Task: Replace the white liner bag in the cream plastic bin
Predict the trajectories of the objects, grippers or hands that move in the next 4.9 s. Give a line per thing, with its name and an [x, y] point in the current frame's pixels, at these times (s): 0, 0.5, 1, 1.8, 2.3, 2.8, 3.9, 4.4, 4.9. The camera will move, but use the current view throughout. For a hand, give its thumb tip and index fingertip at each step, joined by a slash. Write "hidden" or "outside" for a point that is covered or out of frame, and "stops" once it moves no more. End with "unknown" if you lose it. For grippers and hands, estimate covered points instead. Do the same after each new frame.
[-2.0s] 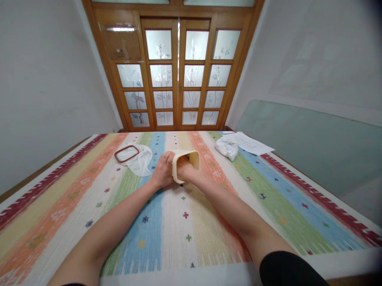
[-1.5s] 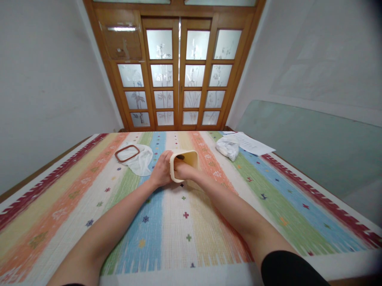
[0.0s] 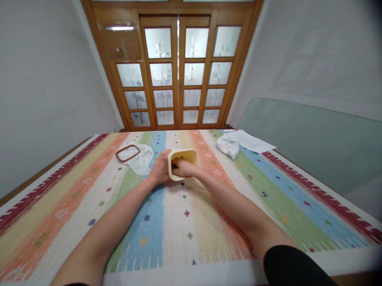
cream plastic bin: [182, 164] [175, 159] [177, 153] [175, 160] [180, 163] [181, 164] [178, 161] [179, 163] [181, 164]
gray patterned cleaning cloth: [175, 164] [171, 169] [166, 161] [168, 170] [174, 165] [178, 160] [171, 169] [172, 173] [170, 170]
left hand: [175, 172]/[173, 152] [172, 171]/[167, 150] [171, 166]/[165, 148] [172, 172]/[166, 149] [175, 178]/[172, 153] stops
right hand: [171, 172]/[167, 167] [170, 178]/[173, 174] [171, 164]/[170, 162] [172, 173]/[170, 173] [171, 173]/[169, 168] [170, 168]/[168, 161] [175, 173]/[174, 174] [176, 175]/[175, 176] unknown

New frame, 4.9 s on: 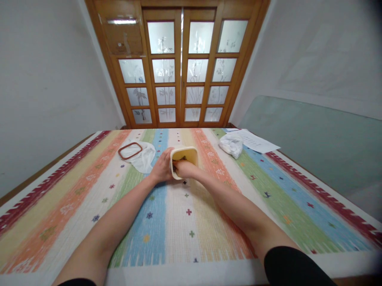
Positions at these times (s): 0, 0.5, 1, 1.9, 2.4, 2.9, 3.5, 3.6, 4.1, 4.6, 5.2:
cream plastic bin: [184, 162] [175, 154] [184, 161] [177, 153] [187, 163] [177, 152] [185, 154] [183, 155] [181, 159] [186, 165] [181, 161]
gray patterned cleaning cloth: [173, 168] [172, 165] [178, 161] [174, 165] [182, 161] [174, 165] [176, 150] [174, 152] [174, 168] stops
left hand: [179, 175]/[175, 150] [174, 166]/[166, 145] [179, 175]/[176, 150] [177, 169]/[168, 144] [180, 177]/[179, 150] [175, 168]/[167, 143] [181, 170]/[170, 147] [180, 169]/[169, 147] [179, 170]/[172, 149] [179, 173]/[177, 151] [179, 172]/[173, 150]

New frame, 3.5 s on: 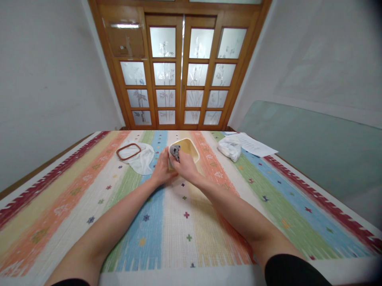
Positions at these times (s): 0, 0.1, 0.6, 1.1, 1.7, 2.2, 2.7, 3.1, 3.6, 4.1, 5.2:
cream plastic bin: [183, 156] [181, 158] [180, 162] [184, 167] [180, 163] [180, 161] [184, 165] [183, 164] [180, 162] [181, 165] [177, 159]
gray patterned cleaning cloth: [175, 152] [172, 154] [172, 170] [172, 171] [172, 172] [172, 170] [174, 171] [173, 172] [174, 171] [176, 166] [173, 155]
left hand: [179, 172]/[168, 149] [178, 172]/[167, 149] [177, 172]/[171, 151] [177, 175]/[175, 153] [177, 174]/[171, 152] [176, 172]/[170, 151] [178, 175]/[174, 153] [177, 174]/[172, 153] [173, 168]/[170, 150] [172, 170]/[173, 152] [172, 167]/[165, 147]
right hand: [171, 156]/[173, 157] [169, 158]/[171, 159] [180, 174]/[176, 175] unknown

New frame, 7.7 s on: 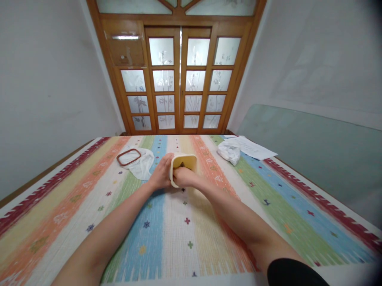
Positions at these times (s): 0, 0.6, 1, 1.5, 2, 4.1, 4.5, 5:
cream plastic bin: [183, 169] [185, 171] [177, 163] [177, 164] [185, 170] [184, 169] [183, 165] [181, 163]
gray patterned cleaning cloth: [181, 165] [181, 165] [172, 175] [172, 175] [181, 165] hidden [178, 176] [176, 174]
left hand: [178, 181]/[175, 157] [179, 182]/[176, 157] [175, 176]/[169, 153] [175, 176]/[168, 153] [179, 181]/[177, 158] [178, 181]/[177, 158] [177, 179]/[174, 156] [177, 178]/[173, 155]

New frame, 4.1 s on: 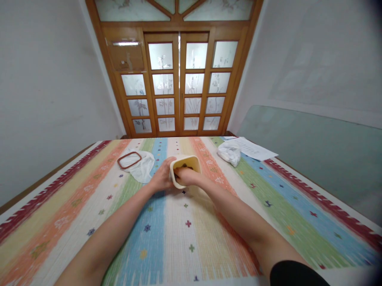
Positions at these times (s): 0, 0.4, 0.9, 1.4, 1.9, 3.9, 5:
cream plastic bin: [184, 172] [183, 167] [181, 165] [186, 171] [178, 163] [183, 169] [178, 163]
gray patterned cleaning cloth: hidden [179, 179] [177, 177] [176, 175] [174, 173] [175, 178] [181, 159]
left hand: [178, 184]/[177, 161] [178, 182]/[174, 158] [177, 181]/[173, 157] [179, 185]/[178, 161] [176, 179]/[169, 155] [179, 184]/[174, 158] [176, 178]/[169, 154]

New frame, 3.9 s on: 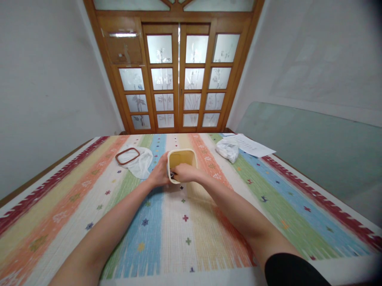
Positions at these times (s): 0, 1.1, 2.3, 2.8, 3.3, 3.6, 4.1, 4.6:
cream plastic bin: [181, 165] [176, 159] [181, 164] [187, 169] [186, 170] [186, 167] [184, 167] [170, 159]
gray patterned cleaning cloth: [173, 174] [179, 155] [181, 155] [183, 161] [182, 159] [181, 158] [178, 164] [180, 152]
left hand: [177, 180]/[172, 154] [174, 174]/[167, 149] [177, 179]/[173, 151] [179, 184]/[178, 155] [178, 184]/[178, 155] [178, 182]/[177, 155] [177, 182]/[174, 154] [171, 168]/[164, 152]
right hand: [174, 177]/[174, 177] [183, 155]/[177, 156] [179, 161]/[176, 160] [173, 174]/[170, 171] unknown

